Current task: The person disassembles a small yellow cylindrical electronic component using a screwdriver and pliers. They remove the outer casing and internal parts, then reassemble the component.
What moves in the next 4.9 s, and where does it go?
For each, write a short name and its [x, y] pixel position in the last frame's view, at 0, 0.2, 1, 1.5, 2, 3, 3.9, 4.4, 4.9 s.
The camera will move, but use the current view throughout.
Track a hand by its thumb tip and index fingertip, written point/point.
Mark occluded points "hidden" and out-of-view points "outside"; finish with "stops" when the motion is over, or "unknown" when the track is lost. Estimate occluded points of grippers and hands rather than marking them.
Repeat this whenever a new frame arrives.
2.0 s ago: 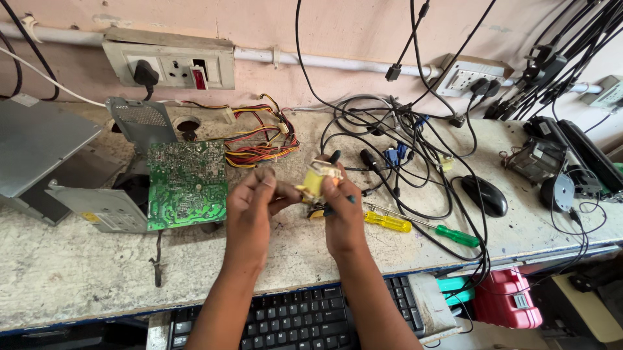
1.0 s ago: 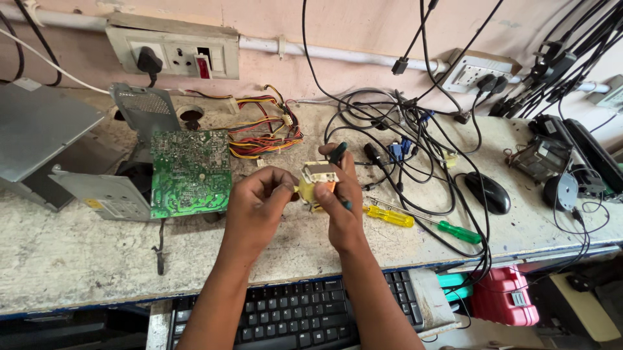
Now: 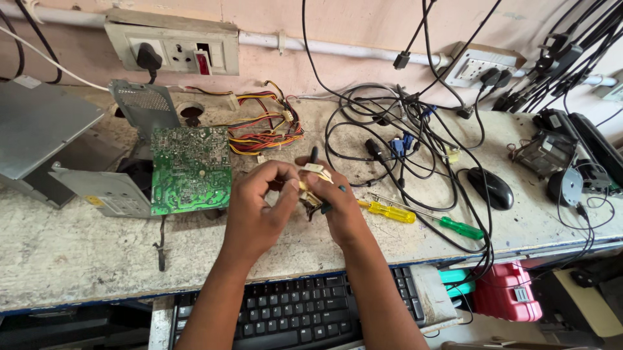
small yellow-taped transformer: [314, 183] [311, 187] [332, 191] [328, 194] [325, 199] [268, 241] [326, 188] [280, 196] [299, 219]
teal-handled cutting pliers: [317, 187] [322, 183] [320, 174] [321, 172] [323, 178] [273, 214] [319, 180] [349, 182] [338, 216]
strip of yellow tape: [302, 186] [299, 190] [320, 194] [320, 205] [312, 203] [215, 158] [347, 252] [419, 304] [419, 304]
left hand: [295, 183]/[293, 184] [288, 178]/[289, 182] [326, 206]/[322, 183] [322, 208]/[317, 197] [315, 199]/[322, 190] [229, 159]/[231, 160] [329, 212]/[322, 172] [252, 172]/[285, 185] [270, 169]/[312, 211]
right hand: [316, 181]/[300, 167] [319, 196]/[297, 159] [349, 185]/[313, 181] [337, 188]/[305, 173] [330, 196]/[300, 174] [262, 247]/[264, 207] [353, 201]/[315, 162] [407, 195]/[382, 125] [403, 272]/[370, 156]

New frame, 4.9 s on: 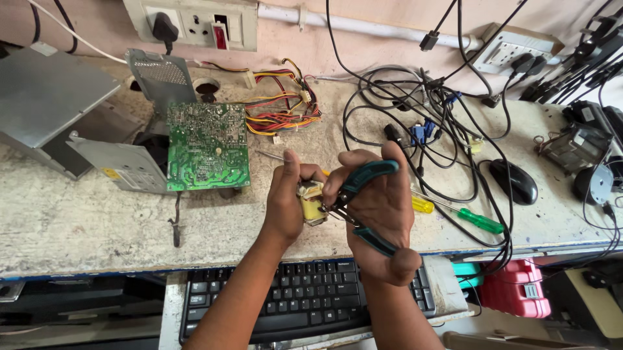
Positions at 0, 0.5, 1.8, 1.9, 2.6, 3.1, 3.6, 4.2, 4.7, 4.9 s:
small yellow-taped transformer: [311, 203] [313, 202] [311, 205] [309, 202] [320, 206] [329, 210] [322, 208] [316, 200] stops
teal-handled cutting pliers: [355, 202] [353, 202] [360, 212] [362, 217] [377, 209] [380, 207] [374, 205] [360, 204] [363, 208] [361, 210]
left hand: [285, 151]/[325, 196] [283, 151]/[325, 194] [280, 151]/[325, 194] [273, 150]/[320, 191] [296, 152]/[328, 198] [315, 160]/[337, 199] [300, 154]/[331, 195] [291, 148]/[331, 189] [294, 153]/[339, 189] [292, 152]/[339, 180]
right hand: [422, 263]/[391, 141] [421, 259]/[382, 144] [441, 271]/[370, 187] [435, 262]/[367, 205] [452, 209]/[395, 207] [456, 209]/[402, 204] [458, 227]/[382, 188] [450, 258]/[382, 131] [467, 243]/[371, 169] [462, 245]/[365, 175]

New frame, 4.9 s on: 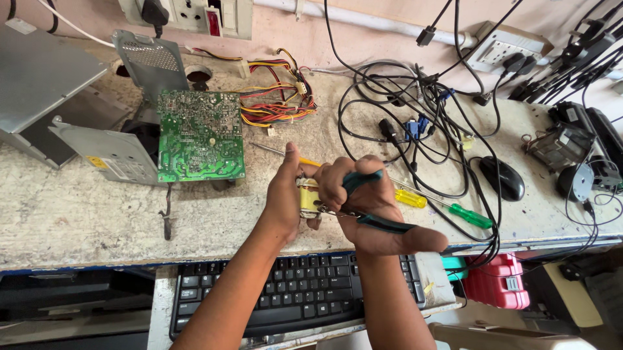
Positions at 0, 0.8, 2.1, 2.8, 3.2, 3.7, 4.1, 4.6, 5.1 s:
small yellow-taped transformer: [308, 198] [314, 214] [309, 214] [312, 217] [310, 216] [305, 224] [312, 226] [302, 209] [291, 187]
teal-handled cutting pliers: [356, 204] [363, 207] [363, 212] [357, 213] [352, 210] [355, 213] [354, 212] [353, 225] [324, 188]
left hand: [286, 145]/[332, 174] [305, 151]/[332, 200] [302, 148]/[323, 199] [312, 151]/[338, 202] [299, 147]/[330, 177] [299, 151]/[337, 196] [304, 154]/[332, 195] [298, 151]/[334, 193] [243, 144]/[289, 174]
right hand: [455, 239]/[362, 169] [471, 225]/[367, 164] [455, 213]/[374, 221] [474, 235]/[350, 173] [459, 240]/[337, 187] [443, 229]/[349, 223] [451, 231]/[332, 201] [426, 240]/[352, 241] [319, 163]/[303, 159]

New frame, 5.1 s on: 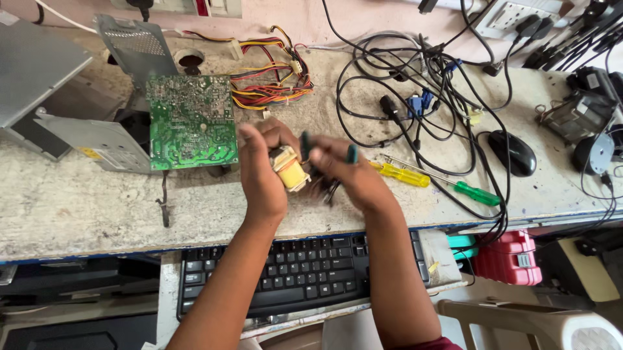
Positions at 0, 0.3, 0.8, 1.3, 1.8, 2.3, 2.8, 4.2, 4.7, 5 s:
small yellow-taped transformer: [290, 170] [289, 169] [331, 124] [324, 130] [338, 152] [332, 151] [330, 153] [341, 140] [338, 144] [336, 145]
teal-handled cutting pliers: [326, 170] [320, 179] [350, 151] [339, 158] [358, 155] [353, 154] [351, 155] [362, 153] [357, 159] [354, 162]
left hand: [238, 128]/[289, 157] [232, 131]/[288, 136] [327, 147]/[309, 127] [317, 144]/[309, 118] [312, 158]/[324, 141] [310, 154]/[308, 140] [311, 151]/[303, 141] [325, 157]/[325, 138] [314, 152]/[318, 131] [306, 150]/[312, 120]
right hand: [319, 144]/[303, 141] [312, 173]/[286, 149] [341, 139]/[342, 113] [351, 151]/[340, 116] [325, 170]/[350, 117] [315, 165]/[343, 122] [315, 170]/[340, 122] [333, 158]/[358, 110] [321, 154]/[356, 119] [320, 155]/[357, 124]

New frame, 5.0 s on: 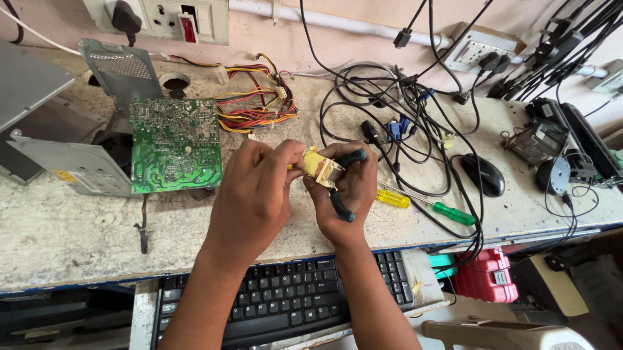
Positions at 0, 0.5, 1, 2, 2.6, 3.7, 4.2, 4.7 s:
small yellow-taped transformer: [320, 167] [316, 161] [327, 186] [332, 192] [337, 196] stops
teal-handled cutting pliers: [338, 184] [342, 176] [371, 196] [371, 202] [387, 195] [381, 206] [384, 193] [377, 196]
left hand: [291, 172]/[297, 143] [306, 177]/[310, 134] [315, 202]/[318, 165] [324, 210]/[324, 174] [329, 213]/[325, 179] [328, 212]/[326, 178] [325, 206]/[326, 176] [325, 211]/[325, 179]
right hand: [305, 177]/[340, 147] [338, 180]/[350, 129] [444, 239]/[421, 152] [418, 268]/[429, 167] [459, 193]/[424, 177] [453, 250]/[425, 187] [466, 201]/[423, 152] [461, 247]/[418, 143]

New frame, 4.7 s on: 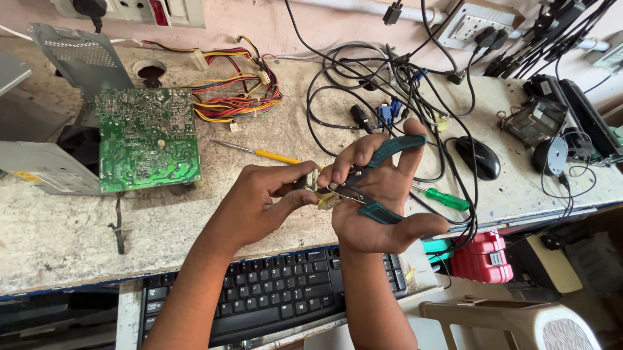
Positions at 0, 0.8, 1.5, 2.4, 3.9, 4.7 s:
small yellow-taped transformer: [322, 187] [320, 186] [319, 174] [300, 152] [313, 150] [312, 153]
teal-handled cutting pliers: [367, 185] [370, 182] [401, 171] [329, 166] [335, 154] [334, 153]
left hand: [315, 201]/[315, 168] [316, 198]/[314, 166] [314, 184]/[312, 152] [279, 158]/[283, 144] [291, 178]/[297, 164] [303, 168]/[296, 164]
right hand: [453, 235]/[410, 128] [458, 217]/[409, 137] [450, 179]/[433, 121] [292, 162]/[309, 137] [322, 149]/[312, 150] [314, 152]/[310, 145]

